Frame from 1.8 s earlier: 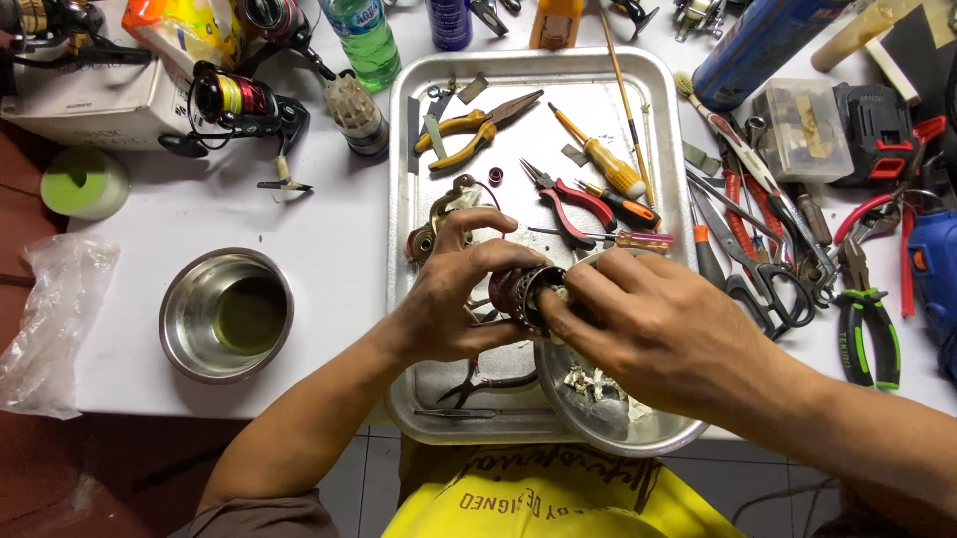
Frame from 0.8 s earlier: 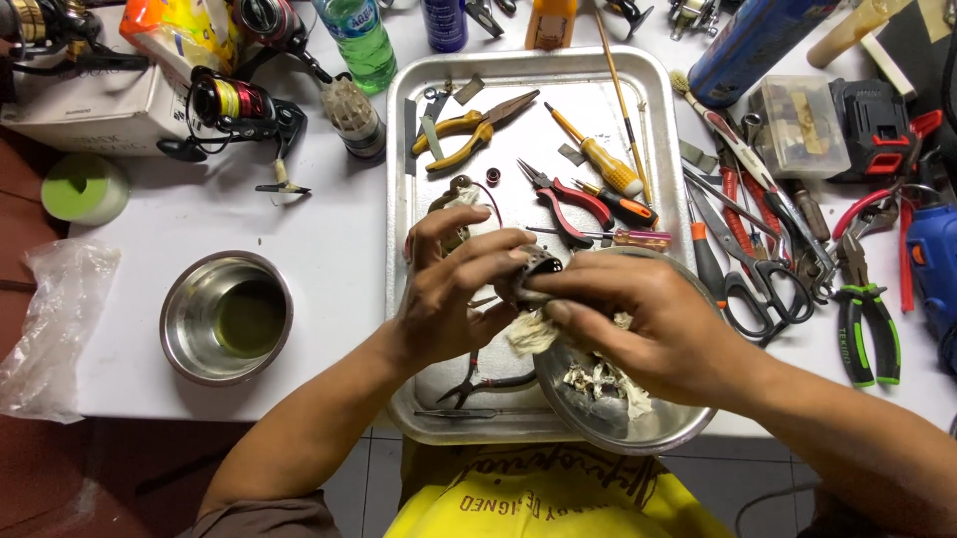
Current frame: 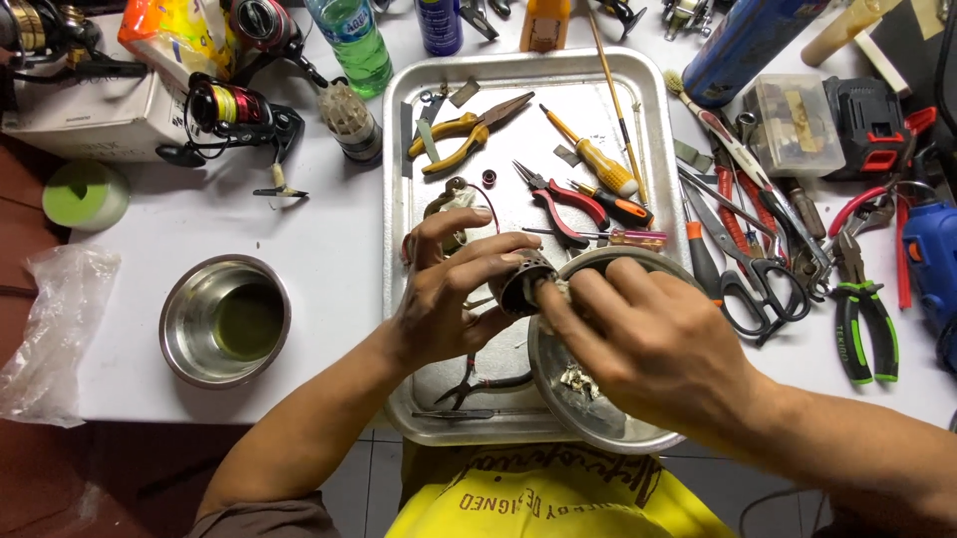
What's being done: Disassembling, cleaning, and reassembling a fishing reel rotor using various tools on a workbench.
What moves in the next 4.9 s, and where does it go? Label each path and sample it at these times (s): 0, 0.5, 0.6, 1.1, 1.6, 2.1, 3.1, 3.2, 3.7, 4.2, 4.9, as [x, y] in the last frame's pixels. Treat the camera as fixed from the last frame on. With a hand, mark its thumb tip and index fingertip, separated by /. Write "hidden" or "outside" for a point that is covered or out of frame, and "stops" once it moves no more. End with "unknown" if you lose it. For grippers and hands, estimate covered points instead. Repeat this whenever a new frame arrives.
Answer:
red and silver perforated reel spool: [523, 282] [522, 262] [523, 263] [505, 294] [501, 286] [504, 297] [517, 293] [518, 296] [523, 295] [513, 278] [528, 293]
dirty white wiping rag: [559, 290] [517, 332] [521, 320] [561, 274] [541, 290] [514, 278] [547, 282] [544, 284] [527, 292] [525, 282] [654, 279]
left hand: [533, 303]/[512, 264] [521, 276]/[506, 262] [526, 275]/[511, 253] [500, 326]/[525, 261] [494, 320]/[520, 254] [481, 308]/[531, 285] [527, 325]/[527, 259] [527, 329]/[530, 262] [531, 325]/[526, 261] [533, 312]/[514, 253] [529, 315]/[519, 262]
right hand: [560, 307]/[548, 283] [533, 324]/[504, 295] [556, 328]/[521, 286] [570, 283]/[537, 276] [573, 326]/[544, 301] [549, 294]/[550, 279] [546, 284]/[526, 266] [551, 293]/[526, 284] [544, 307]/[530, 283] [522, 291]/[526, 278] [669, 292]/[639, 254]

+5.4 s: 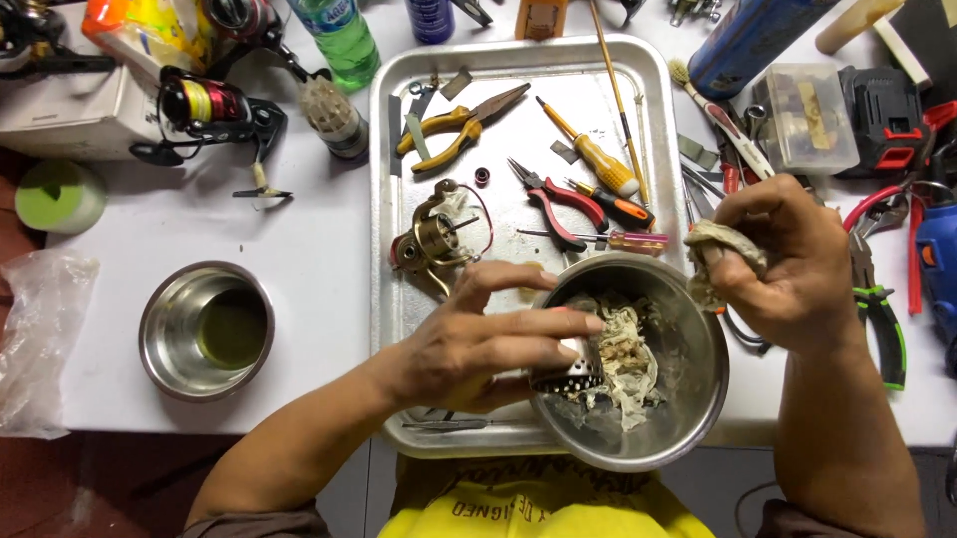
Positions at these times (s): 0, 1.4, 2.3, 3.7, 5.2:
red and silver perforated reel spool: [567, 365] [529, 320] [525, 302] [523, 324] [514, 330]
dirty white wiping rag: [721, 257] hidden [554, 319] [538, 315] [569, 284]
left hand: [563, 385]/[567, 355] [554, 349]/[538, 293] [545, 332]/[525, 265] [535, 357]/[529, 291] [537, 364]/[532, 293]
right hand: [709, 254]/[721, 230] [550, 306]/[571, 317] [576, 325]/[561, 299] [536, 328]/[528, 311] [548, 329]/[539, 321]

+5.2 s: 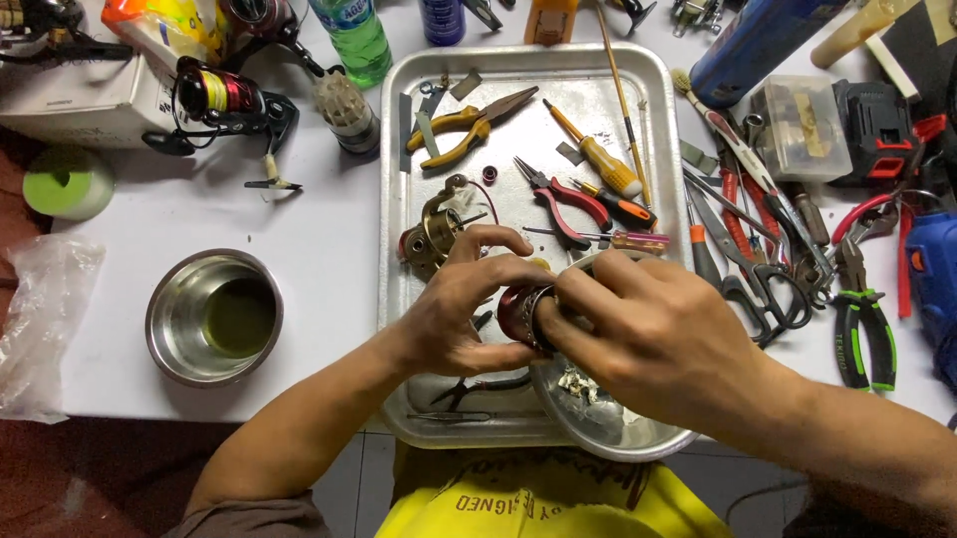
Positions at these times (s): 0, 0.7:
dirty white wiping rag: [582, 271] [578, 306]
left hand: [546, 350]/[544, 279] [526, 348]/[538, 271]
right hand: [560, 314]/[553, 305] [592, 314]/[586, 304]

